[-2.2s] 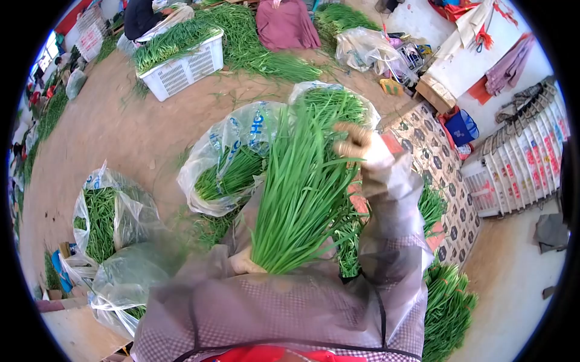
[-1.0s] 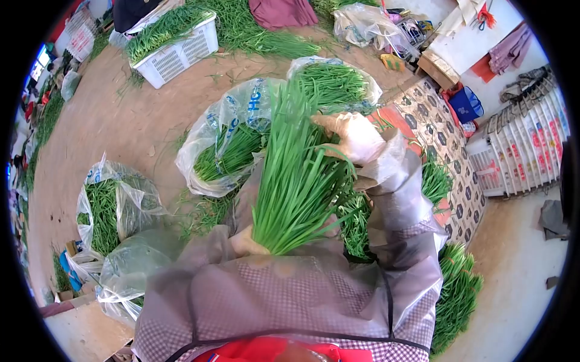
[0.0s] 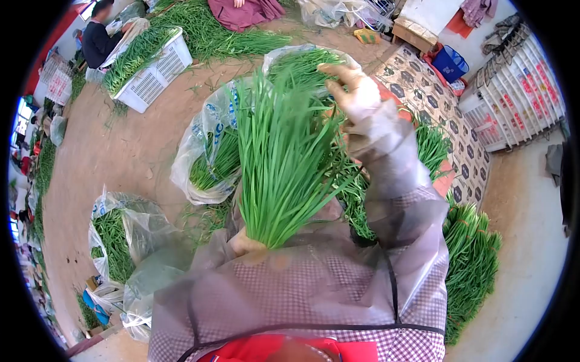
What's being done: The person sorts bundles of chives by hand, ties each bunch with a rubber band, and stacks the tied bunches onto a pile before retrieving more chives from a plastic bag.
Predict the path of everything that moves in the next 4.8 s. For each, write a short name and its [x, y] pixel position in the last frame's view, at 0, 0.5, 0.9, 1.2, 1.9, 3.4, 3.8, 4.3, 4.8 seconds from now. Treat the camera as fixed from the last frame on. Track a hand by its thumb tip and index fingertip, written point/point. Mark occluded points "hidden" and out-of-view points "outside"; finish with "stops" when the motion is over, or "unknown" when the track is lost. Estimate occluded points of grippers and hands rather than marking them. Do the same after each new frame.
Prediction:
large bunch of green chives: [279, 167] [273, 172] [275, 170] [275, 168] [270, 171] [263, 156] [324, 121] [396, 79] [399, 95]
left hand: [265, 250]/[284, 214] [262, 253]/[282, 217] [261, 249]/[280, 215] [262, 248]/[280, 214] [265, 251]/[277, 216] [264, 226]/[271, 195] [294, 196]/[287, 154] [379, 146]/[373, 79] [383, 124]/[381, 108]
right hand: [325, 89]/[322, 81] [293, 161]/[298, 155] [338, 136]/[336, 118] [355, 190]/[353, 196] [288, 204]/[303, 193] [302, 208]/[288, 182] [303, 169]/[298, 146] [370, 123]/[377, 89] [402, 104]/[405, 86]

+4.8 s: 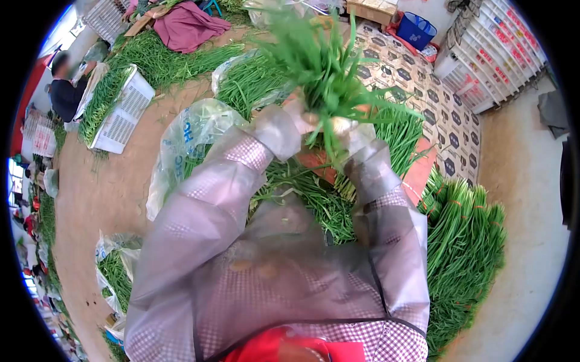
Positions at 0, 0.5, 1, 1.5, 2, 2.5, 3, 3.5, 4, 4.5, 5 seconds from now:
large bunch of green chives: [324, 86] [312, 92] [345, 118] [335, 114] [311, 126] [337, 122] [327, 116] [322, 118] [336, 117] [350, 116] [328, 119]
single chive leaf: hidden hidden hidden hidden hidden hidden hidden [256, 164] [249, 175] [206, 246] [259, 234]
left hand: [316, 124]/[317, 104] [301, 135]/[284, 71] [237, 203]/[241, 206] [229, 188]/[231, 175] [245, 186]/[237, 166] [208, 193]/[210, 186] [241, 187]/[253, 173] [230, 175]/[233, 168] [211, 189]/[213, 186] [173, 183]/[176, 170] [245, 173]/[239, 164]
right hand: [320, 99]/[324, 75] [275, 115]/[278, 87] [357, 96]/[355, 77] [349, 97]/[351, 78] [332, 111]/[328, 76] [368, 107]/[361, 76] [360, 103]/[354, 76] [349, 102]/[346, 84] [365, 104]/[362, 89] [381, 101]/[373, 95] [359, 100]/[350, 95]

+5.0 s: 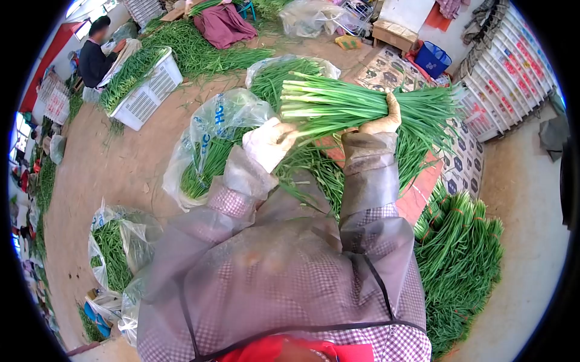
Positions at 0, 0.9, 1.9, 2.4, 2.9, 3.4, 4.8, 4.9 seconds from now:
large bunch of green chives: [367, 106] [374, 112] [374, 111] [380, 114] [373, 112] [361, 119] [291, 142] [274, 146]
single chive leaf: [297, 195] [272, 214] [261, 210] [256, 221] [270, 198] hidden hidden hidden
left hand: [296, 135]/[291, 128] [285, 144]/[293, 138] [247, 149]/[245, 152] [269, 156]/[274, 146] [284, 153]/[283, 153] [289, 156]/[290, 157] [275, 160]/[297, 153] [262, 165]/[282, 160]
right hand: [392, 93]/[385, 90] [396, 97]/[391, 92] [397, 98]/[392, 92] [409, 106]/[399, 95] [407, 107]/[392, 88] [402, 106]/[385, 80] [296, 131]/[274, 122] [277, 136]/[265, 129]

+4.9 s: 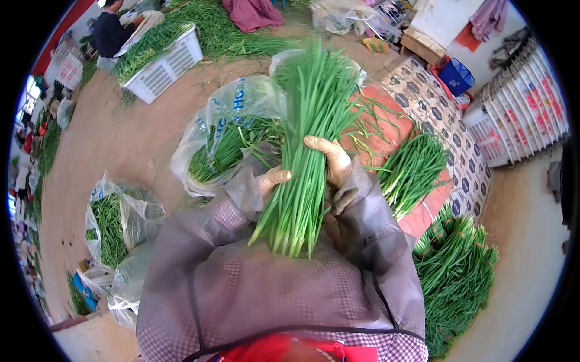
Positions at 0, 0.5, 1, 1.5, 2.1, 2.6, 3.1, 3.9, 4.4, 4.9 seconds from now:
large bunch of green chives: [306, 149] [289, 154] [302, 152] [374, 143] [462, 210] [447, 186] [419, 171] [420, 172] [412, 162] [416, 164]
left hand: [293, 169]/[311, 164] [286, 170]/[297, 163] [304, 178]/[309, 166] [369, 181]/[369, 161] [370, 171]/[379, 151] [336, 134]/[338, 122] [398, 169]/[389, 159] [404, 197]/[394, 158] [400, 185]/[402, 169] [400, 196]/[393, 157]
right hand: [312, 139]/[297, 129] [297, 159]/[290, 143] [301, 161]/[297, 145] [356, 162]/[363, 141] [468, 216]/[464, 197] [455, 184]/[450, 168] [420, 166]/[424, 162] [438, 203]/[435, 202] [393, 192]/[393, 191] [393, 201]/[397, 198]

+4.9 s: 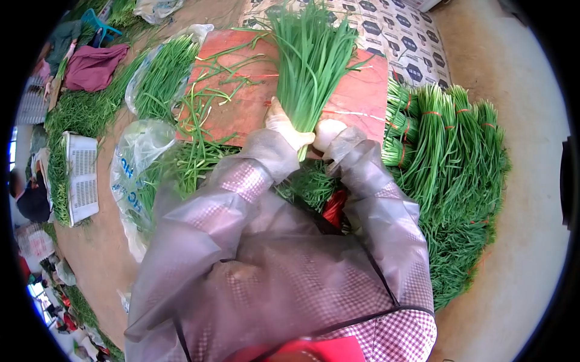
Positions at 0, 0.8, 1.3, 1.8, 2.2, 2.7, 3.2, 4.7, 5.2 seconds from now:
red rubber band: [353, 113] [353, 113] [353, 113] [344, 121] [291, 111] hidden hidden [268, 100] [270, 104]
left hand: [312, 136]/[271, 98] [308, 135]/[271, 98] [310, 135]/[271, 97] [309, 135]/[269, 98] [308, 131]/[280, 100] [302, 137]/[296, 129] [252, 111]/[256, 101] [266, 103]/[268, 99] [265, 104]/[267, 99]
right hand: [311, 144]/[315, 136] [319, 145]/[315, 146] [328, 153]/[326, 141] [343, 129]/[339, 130] [307, 126]/[306, 123] [271, 100]/[267, 93] [274, 104]/[275, 102] [268, 104]/[270, 100] [274, 107]/[280, 102]

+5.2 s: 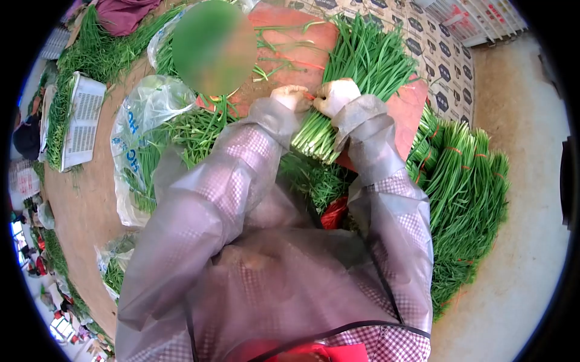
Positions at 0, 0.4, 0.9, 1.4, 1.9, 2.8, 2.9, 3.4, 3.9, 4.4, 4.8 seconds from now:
red rubber band: [311, 97] [309, 94] [309, 97] [309, 98] [308, 97] [310, 98] [310, 97] [313, 87] stops
left hand: [303, 93]/[305, 89] [303, 95]/[307, 90] [303, 94]/[306, 89] [304, 94]/[307, 91] [303, 95]/[307, 91] [307, 95]/[307, 90] [309, 96]/[308, 91] [307, 85]/[311, 78] [309, 142]/[304, 130] [305, 143]/[302, 139] [192, 160]/[193, 157]
right hand: [314, 101]/[321, 98] [312, 98]/[318, 94] [313, 100]/[321, 98] [316, 100]/[322, 98] [312, 98]/[321, 97] [314, 98]/[318, 94] [314, 99]/[317, 95] [314, 95]/[313, 87] stops

